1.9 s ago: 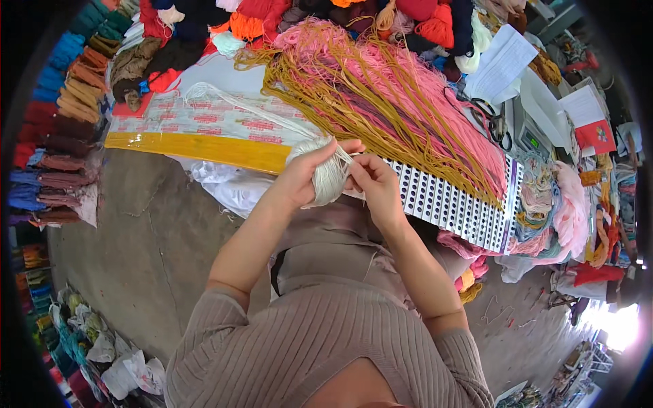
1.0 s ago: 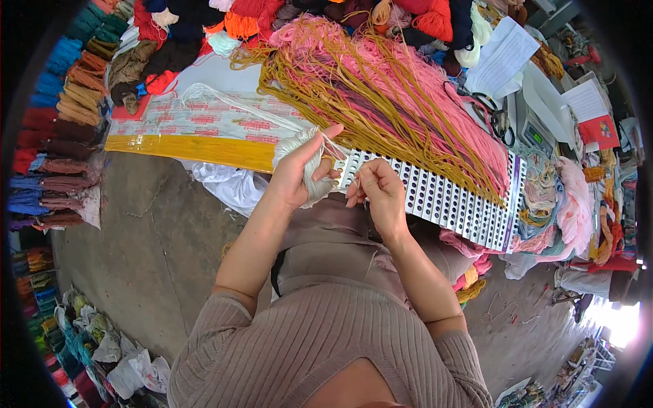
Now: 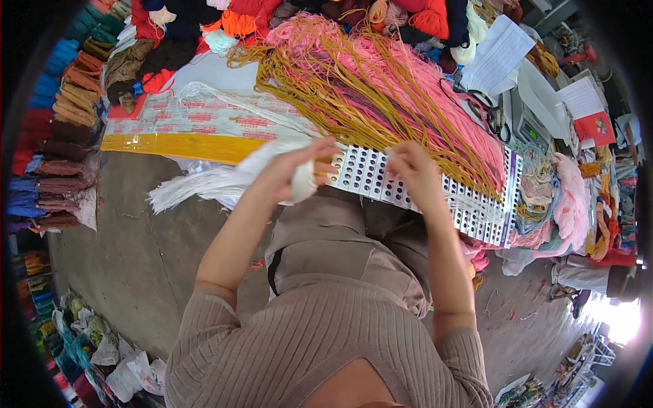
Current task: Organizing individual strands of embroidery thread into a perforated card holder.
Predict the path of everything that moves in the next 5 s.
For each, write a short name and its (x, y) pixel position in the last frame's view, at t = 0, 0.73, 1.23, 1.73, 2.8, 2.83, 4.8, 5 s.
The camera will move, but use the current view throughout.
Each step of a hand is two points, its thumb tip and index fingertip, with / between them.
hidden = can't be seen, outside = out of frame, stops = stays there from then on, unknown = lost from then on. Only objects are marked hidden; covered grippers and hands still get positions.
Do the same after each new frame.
white embroidery thread bundle: (270, 168) (301, 160) (288, 157) (201, 124) (319, 170) (320, 170) (253, 182) (230, 186)
white thread strands: (461, 202) (355, 148) (340, 141) (297, 126) hidden hidden hidden hidden
white thread strands: hidden hidden hidden hidden (344, 158) (344, 158) (470, 175) (552, 210)
left hand: (320, 146)/(332, 143) (325, 128)/(331, 134) (305, 123)/(311, 130) (231, 89)/(234, 101) (326, 132)/(350, 129) (325, 132)/(349, 129) (210, 149)/(208, 159) (169, 174)/(174, 166)
right hand: (392, 157)/(393, 153) (371, 155)/(374, 158) (368, 158)/(372, 162) (370, 158)/(370, 163) (355, 169)/(352, 176) (358, 168)/(353, 176) (572, 196)/(565, 182) (613, 252)/(619, 237)

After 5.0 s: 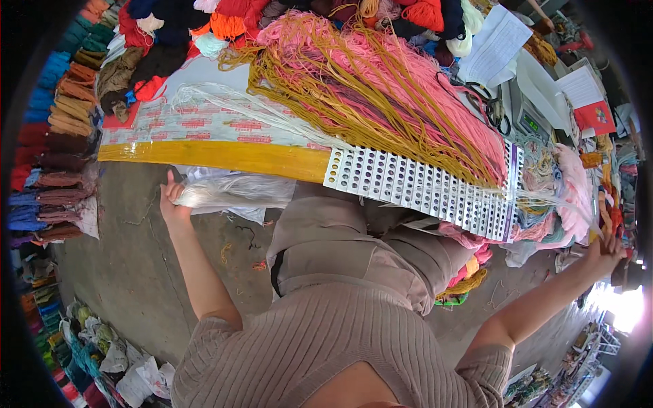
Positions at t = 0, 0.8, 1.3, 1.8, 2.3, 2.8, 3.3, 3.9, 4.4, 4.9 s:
white embroidery thread bundle: (227, 192) (324, 155) (294, 165) (296, 162) (319, 149) (227, 147) (322, 178) (319, 175) (317, 174) (314, 170)
white thread strands: (551, 202) (446, 184) (351, 147) (348, 144) (368, 154) (306, 132) hidden hidden hidden hidden
white thread strands: hidden hidden hidden hidden hidden hidden (348, 159) (354, 182) (355, 184) (353, 189)
left hand: (165, 183)/(169, 175) (364, 152)/(365, 160) (311, 129)/(316, 123) (314, 127)/(321, 128) (356, 152)/(348, 161) (235, 105)/(250, 107) (328, 137)/(356, 141) (324, 136)/(349, 132) (326, 138)/(347, 132) (316, 132)/(340, 128)
right hand: (614, 243)/(619, 227) (378, 154)/(378, 157) (375, 160)/(378, 160) (373, 162)/(378, 160) (375, 158)/(375, 163) (375, 156)/(373, 160) (364, 168)/(357, 172) (374, 169)/(366, 178) (378, 172)/(371, 179) (378, 176)/(373, 183)

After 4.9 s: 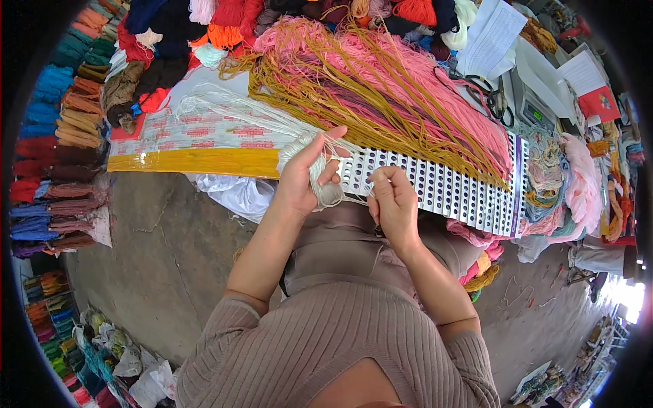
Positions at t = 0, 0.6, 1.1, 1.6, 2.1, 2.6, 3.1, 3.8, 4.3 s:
white embroidery thread bundle: (316, 171) (226, 184) (333, 181) (334, 152) (325, 157) (266, 160) (331, 178) (319, 171) (322, 171)
white thread strands: (355, 189) (515, 199) (470, 193) (466, 191) (376, 150) (338, 141) hidden hidden hidden
white thread strands: hidden hidden hidden hidden hidden hidden (358, 160) (362, 183) (361, 183)
left hand: (316, 133)/(340, 129) (173, 165)/(182, 150) (367, 152)/(378, 159) (369, 149)/(369, 152) (356, 144)/(354, 155) (286, 130)/(301, 128) (335, 137)/(364, 141) (321, 132)/(343, 123) (322, 131)/(336, 114)
right hand: (380, 175)/(375, 182) (622, 237)/(619, 237) (392, 159)/(391, 161) (390, 159)/(395, 158) (390, 159)/(392, 165) (381, 158)/(379, 157) (372, 168)/(367, 173) (386, 169)/(378, 183) (389, 171)/(381, 185)

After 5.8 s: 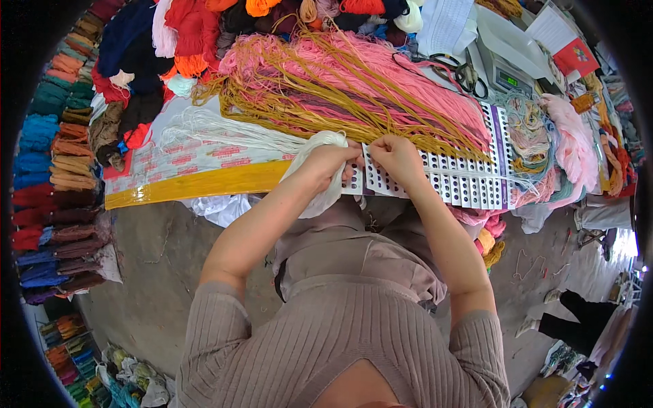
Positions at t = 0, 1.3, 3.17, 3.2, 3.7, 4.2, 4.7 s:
white embroidery thread bundle: (322, 163) (262, 166) (302, 182) (302, 182) (295, 190) (237, 178) (332, 174)
white thread strands: (464, 174) (323, 131) hidden hidden hidden hidden hidden
white thread strands: hidden hidden (342, 178) (342, 179) (347, 182) (413, 184) (464, 187)
left hand: (358, 149)/(363, 152) (255, 113)/(279, 92) (300, 142)/(332, 143) (299, 142)/(332, 143) (301, 159)/(321, 183) (214, 146)/(234, 129) (369, 153)/(373, 155)
right hand: (376, 148)/(377, 151) (376, 153)/(378, 156) (365, 170)/(360, 182) (365, 171)/(360, 182) (378, 174)/(377, 177) (565, 151)/(563, 146) (387, 148)/(386, 151)

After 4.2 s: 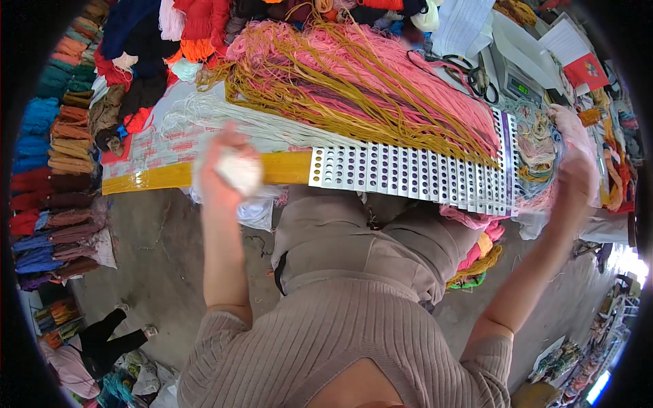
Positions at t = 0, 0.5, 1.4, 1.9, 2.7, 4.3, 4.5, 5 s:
white embroidery thread bundle: (238, 171) (335, 170) (307, 160) (319, 151) (231, 160) (222, 159) (225, 158) (228, 165)
white thread strands: (418, 185) (468, 190) (361, 139) (387, 153) (302, 138) hidden hidden hidden
left hand: (215, 137)/(237, 121) (374, 151)/(378, 153) (327, 120)/(345, 113) (359, 136)/(356, 145) (217, 118)/(230, 111) (242, 129)/(243, 131) (244, 128)/(247, 128) (247, 133)/(250, 130)
right hand: (569, 161)/(568, 157) (392, 146)/(391, 150) (388, 162)/(392, 159) (414, 180)/(422, 170) (367, 167)/(385, 145) (396, 244)/(396, 239) (487, 201)/(493, 186) (514, 191)/(515, 179)

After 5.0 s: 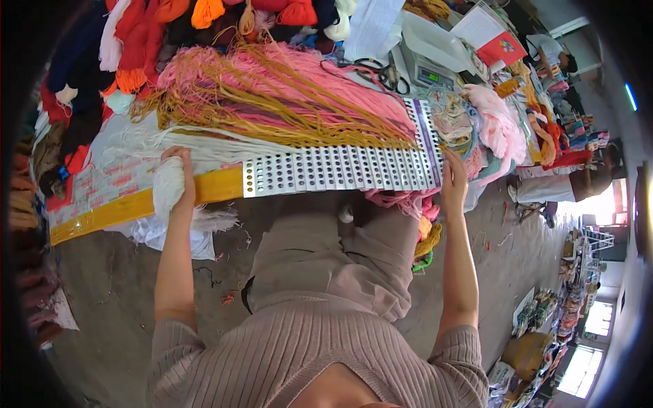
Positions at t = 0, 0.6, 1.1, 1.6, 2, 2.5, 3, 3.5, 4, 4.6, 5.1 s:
white embroidery thread bundle: (168, 189) (268, 238) (284, 233) (291, 233) (286, 228) (204, 242) (275, 191) (269, 175) (266, 186) (225, 183) (189, 179)
white thread strands: hidden hidden (313, 225) (324, 225) (321, 221) (419, 203) (326, 243) (324, 242) (321, 241) (270, 143) (259, 140)
left hand: (183, 155)/(185, 152) (267, 213)/(295, 207) (277, 208)/(299, 198) (288, 208)/(309, 200) (289, 205)/(310, 206) (123, 244)/(129, 235) (293, 146)/(301, 149) (309, 149)/(310, 152) (284, 141)/(288, 148) (207, 126)/(220, 124) (193, 142)/(202, 147)
right hand: (438, 165)/(437, 154) (296, 231)/(293, 234) (335, 224)/(329, 232) (346, 220)/(340, 228) (343, 228)/(341, 230) (531, 202)/(528, 204) (325, 150)/(323, 152) (317, 146)/(317, 150) (317, 154)/(319, 154) (313, 154)/(313, 158) (315, 159)/(312, 159)

